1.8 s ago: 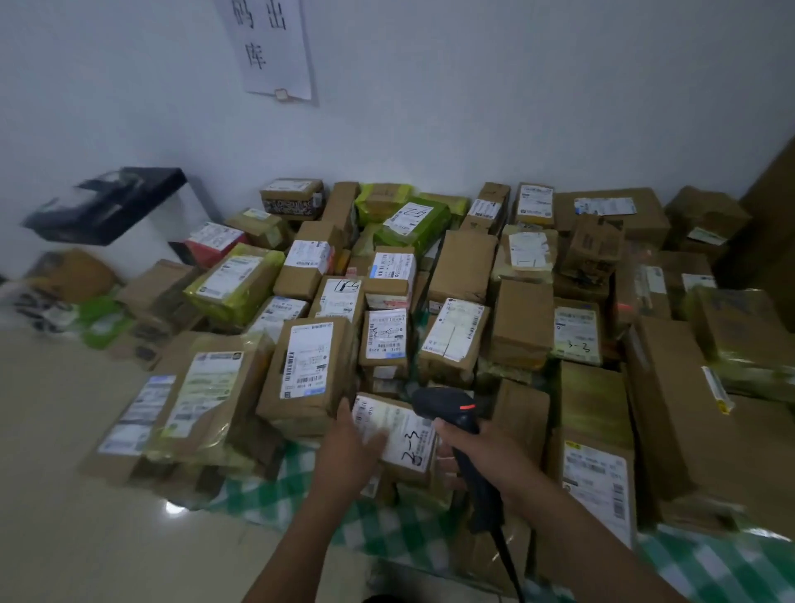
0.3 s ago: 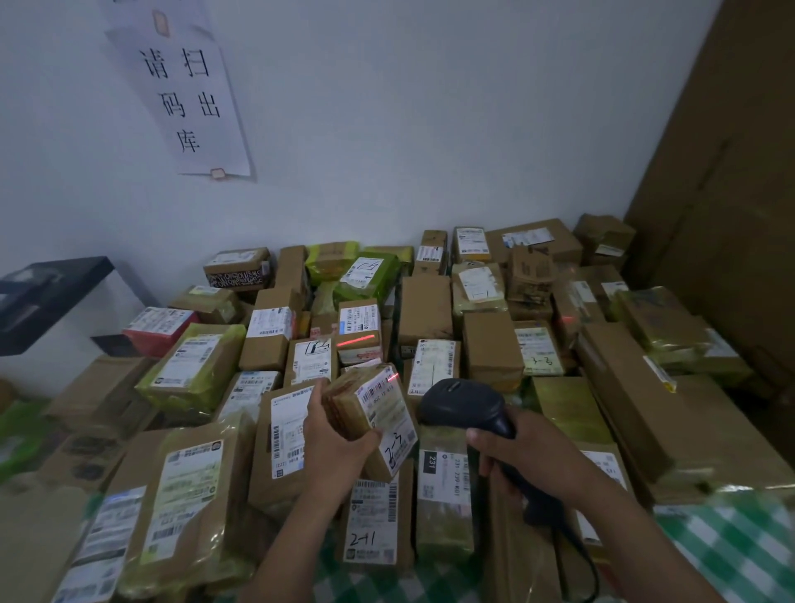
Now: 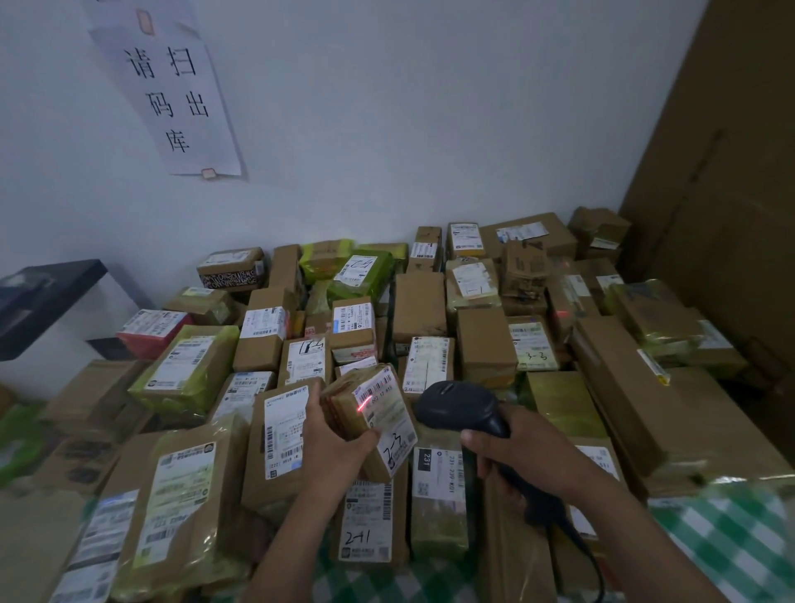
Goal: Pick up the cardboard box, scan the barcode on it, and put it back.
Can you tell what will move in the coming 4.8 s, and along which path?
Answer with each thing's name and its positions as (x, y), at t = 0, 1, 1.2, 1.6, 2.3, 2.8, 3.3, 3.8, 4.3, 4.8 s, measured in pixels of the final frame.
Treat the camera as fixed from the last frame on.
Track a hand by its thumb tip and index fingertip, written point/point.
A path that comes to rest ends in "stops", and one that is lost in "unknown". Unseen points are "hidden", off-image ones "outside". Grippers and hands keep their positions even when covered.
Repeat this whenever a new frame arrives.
black handheld barcode scanner: (482, 426) (571, 429) (561, 431) (549, 459) (504, 457) (538, 452) (540, 460) (537, 464) (561, 430) (530, 456)
small cardboard box marked 2-3: (371, 420) (519, 421) stops
yellow-taped box with a black-and-white label: (440, 491) (440, 491) (440, 491) (488, 472) (539, 500) (499, 453) (463, 467) (452, 464) (493, 496) (477, 480)
left hand: (379, 430)/(315, 376) (496, 408)/(478, 407) (458, 423)/(448, 416) (475, 514)/(406, 479) (439, 477)/(408, 450) (386, 459)/(361, 427) (362, 473)/(338, 425) (367, 478)/(340, 431) (439, 491)/(414, 481) (441, 508)/(431, 491)
right hand: (460, 433)/(466, 437) (548, 428)/(546, 436) (540, 434)/(538, 440) (530, 466)/(535, 490) (500, 468)/(472, 456) (529, 467)/(511, 464) (525, 479)/(532, 477) (524, 485)/(530, 483) (542, 440)/(550, 465) (511, 465)/(523, 487)

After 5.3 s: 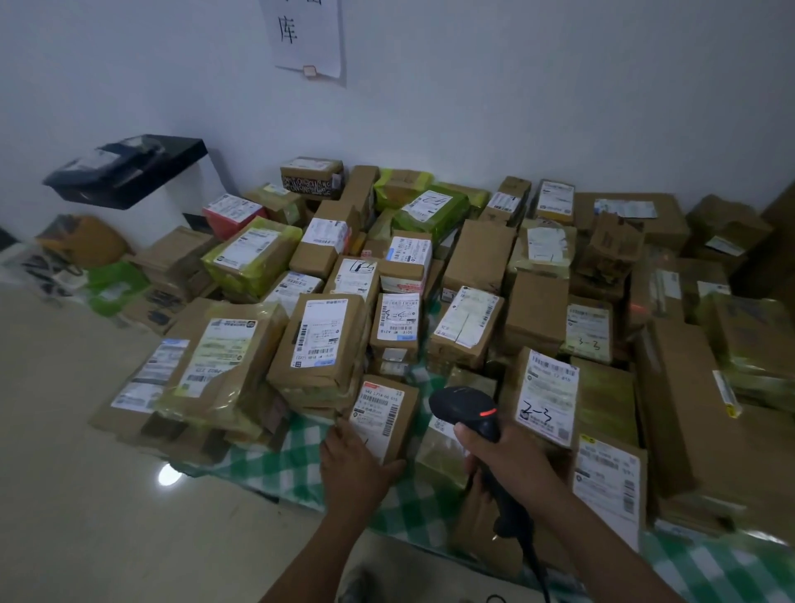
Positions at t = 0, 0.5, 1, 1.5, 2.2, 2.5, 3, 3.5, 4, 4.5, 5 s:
black handheld barcode scanner: (478, 426) (469, 407) (473, 363) (436, 369) (422, 373) (428, 377) (488, 377) (496, 395) (494, 404) (486, 405) (454, 393)
cardboard box marked 2-11: (378, 421) (380, 392) (383, 327) (321, 301) (321, 300) (329, 303) (407, 385) (402, 392) (398, 414) (380, 415) (397, 424)
left hand: (407, 458)/(334, 417) (415, 441)/(337, 387) (372, 358)/(357, 317) (308, 284)/(290, 264) (303, 287)/(283, 262) (311, 288)/(292, 264) (389, 358)/(364, 349) (386, 390)/(348, 381) (356, 426)/(378, 435) (333, 427)/(335, 440) (351, 428)/(336, 413)
right hand: (455, 428)/(461, 450) (453, 390)/(449, 401) (464, 361)/(453, 365) (416, 375)/(420, 394) (400, 383)/(405, 385) (406, 385)/(411, 387) (477, 370)/(461, 404) (484, 392)/(470, 413) (480, 395)/(467, 418) (473, 402)/(463, 419) (432, 388)/(434, 418)

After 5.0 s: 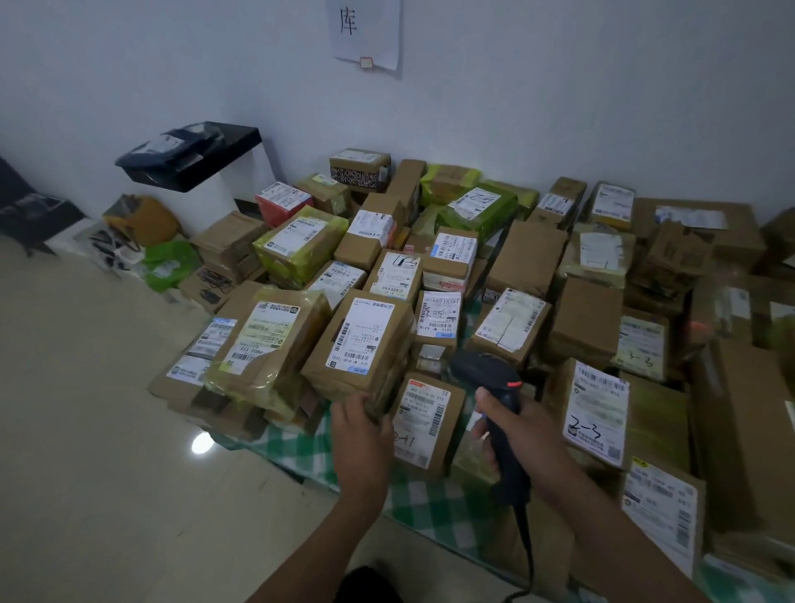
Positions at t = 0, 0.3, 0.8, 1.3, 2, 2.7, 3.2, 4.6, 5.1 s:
black handheld barcode scanner: (497, 397) (463, 357) (480, 309) (506, 306) (497, 266) (478, 233) (478, 236) (518, 271) (494, 268)
small cardboard box with a handwritten blue-and-white label: (439, 317) (439, 317) (431, 308) (444, 314) (455, 267) (390, 207) (388, 208) (444, 260) (395, 244)
left hand: (388, 419)/(374, 404) (372, 378)/(363, 337) (432, 309)/(431, 284) (473, 336)/(415, 294) (443, 278)/(431, 253) (387, 230)/(356, 196) (388, 233)/(351, 196) (416, 260)/(406, 250) (372, 247)/(369, 252)
right hand: (475, 389)/(474, 420) (440, 352)/(441, 378) (462, 301)/(458, 322) (486, 298)/(485, 312) (481, 257)/(473, 277) (454, 229)/(462, 250) (453, 229)/(462, 260) (504, 256)/(499, 279) (480, 257)/(478, 279)

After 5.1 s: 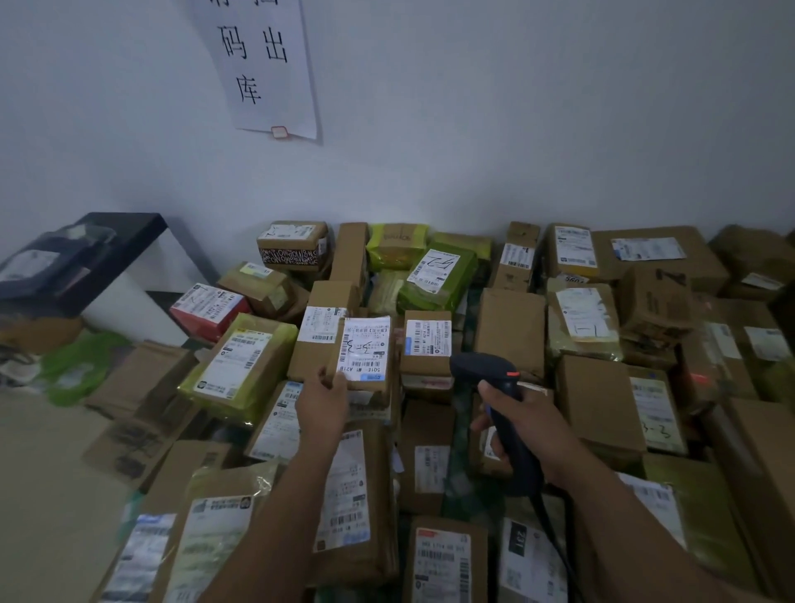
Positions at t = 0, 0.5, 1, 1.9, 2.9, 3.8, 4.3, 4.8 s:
black handheld barcode scanner: (497, 392) (533, 424) (544, 419) (530, 421) (511, 485) (532, 447) (538, 444) (523, 393)
flat brown cardboard box with a small label: (427, 458) (427, 458) (430, 445) (449, 455) (440, 441) (440, 440) (446, 461) (432, 488)
left hand: (336, 372)/(331, 373) (466, 469)/(463, 457) (457, 485)/(408, 440) (438, 434)/(430, 408) (422, 416)/(434, 388) (422, 418)/(417, 398) (430, 444)/(434, 442) (396, 375)/(345, 342)
right hand: (478, 382)/(478, 403) (510, 420)/(511, 440) (523, 421)/(522, 435) (513, 423)/(514, 434) (489, 515)/(511, 496) (508, 459)/(521, 458) (518, 447)/(529, 465) (499, 386)/(499, 416)

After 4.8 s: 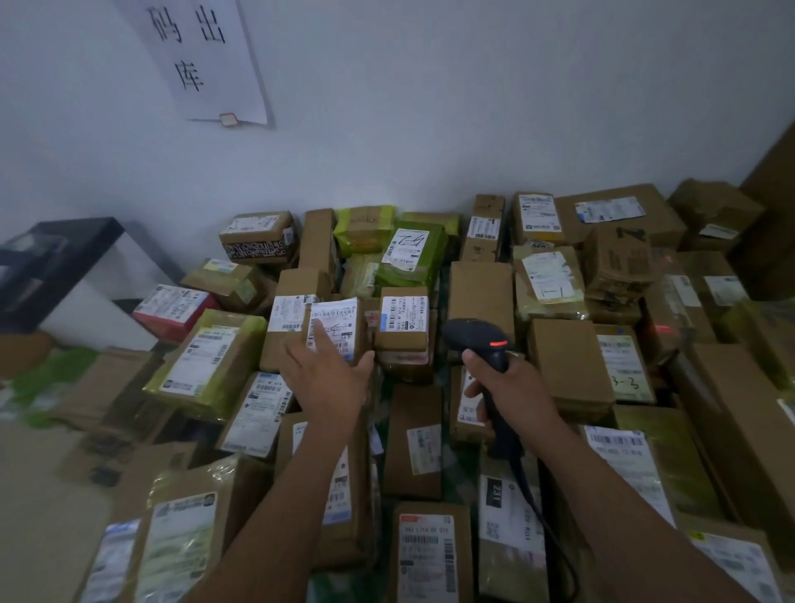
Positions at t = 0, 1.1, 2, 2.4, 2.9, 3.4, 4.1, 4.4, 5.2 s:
black handheld barcode scanner: (488, 356) (519, 387) (475, 324) (494, 317) (498, 318) (489, 320) (452, 356) (461, 352) (496, 339)
small cardboard box with a handwritten blue-and-white label: (334, 332) (415, 401) (417, 404) (417, 404) (417, 404) (417, 404) (417, 404) (417, 404) hidden
small cardboard box with a blue-striped label: (402, 318) (402, 318) (403, 315) (401, 300) (396, 326) (348, 337) (328, 344) (342, 346) (426, 394)
left hand: (366, 354)/(311, 326) (442, 429)/(396, 389) (436, 340)/(370, 316) (421, 328)/(356, 298) (396, 379)/(355, 312) (339, 364)/(303, 312) (314, 370)/(278, 320) (326, 363)/(297, 333) (403, 386)/(380, 374)
right hand: (464, 352)/(468, 381) (497, 381)/(499, 402) (453, 324)/(462, 361) (475, 316)/(472, 324) (491, 315)/(470, 309) (466, 325)/(468, 340) (426, 363)/(443, 388) (438, 353)/(450, 377) (473, 334)/(475, 362)

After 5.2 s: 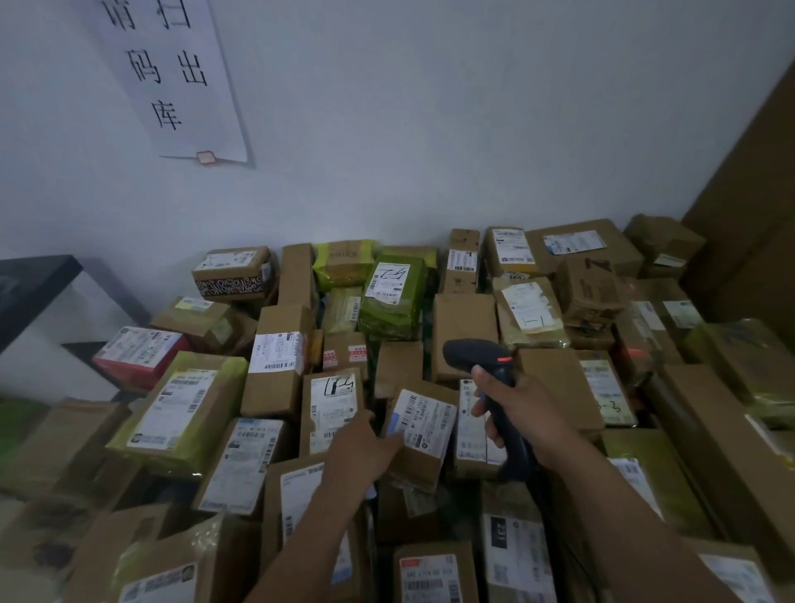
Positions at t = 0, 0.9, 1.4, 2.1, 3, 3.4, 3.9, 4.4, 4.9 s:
black handheld barcode scanner: (492, 372) (484, 340) (485, 328) (527, 331) (460, 401) (456, 405) (476, 356) (487, 294) (475, 314)
small cardboard box with a blue-striped label: (420, 430) (417, 447) stops
taped cardboard box marked 4-3: (399, 368) (401, 356) (399, 357) (443, 319) (327, 353) (325, 356) (358, 351) (388, 331) (411, 309)
left hand: (398, 425)/(372, 412) (427, 377)/(380, 339) (410, 370)/(364, 321) (422, 341)/(398, 299) (298, 332)/(291, 295) (295, 337)/(288, 297) (324, 335)/(296, 298) (382, 336)/(341, 301) (418, 358)/(399, 287)
right hand: (471, 367)/(472, 395) (470, 340)/(468, 365) (473, 331)/(467, 344) (525, 324)/(509, 324) (447, 428)/(455, 409) (444, 438)/(451, 415) (464, 376)/(472, 384) (469, 292)/(475, 320) (473, 300)/(446, 318)

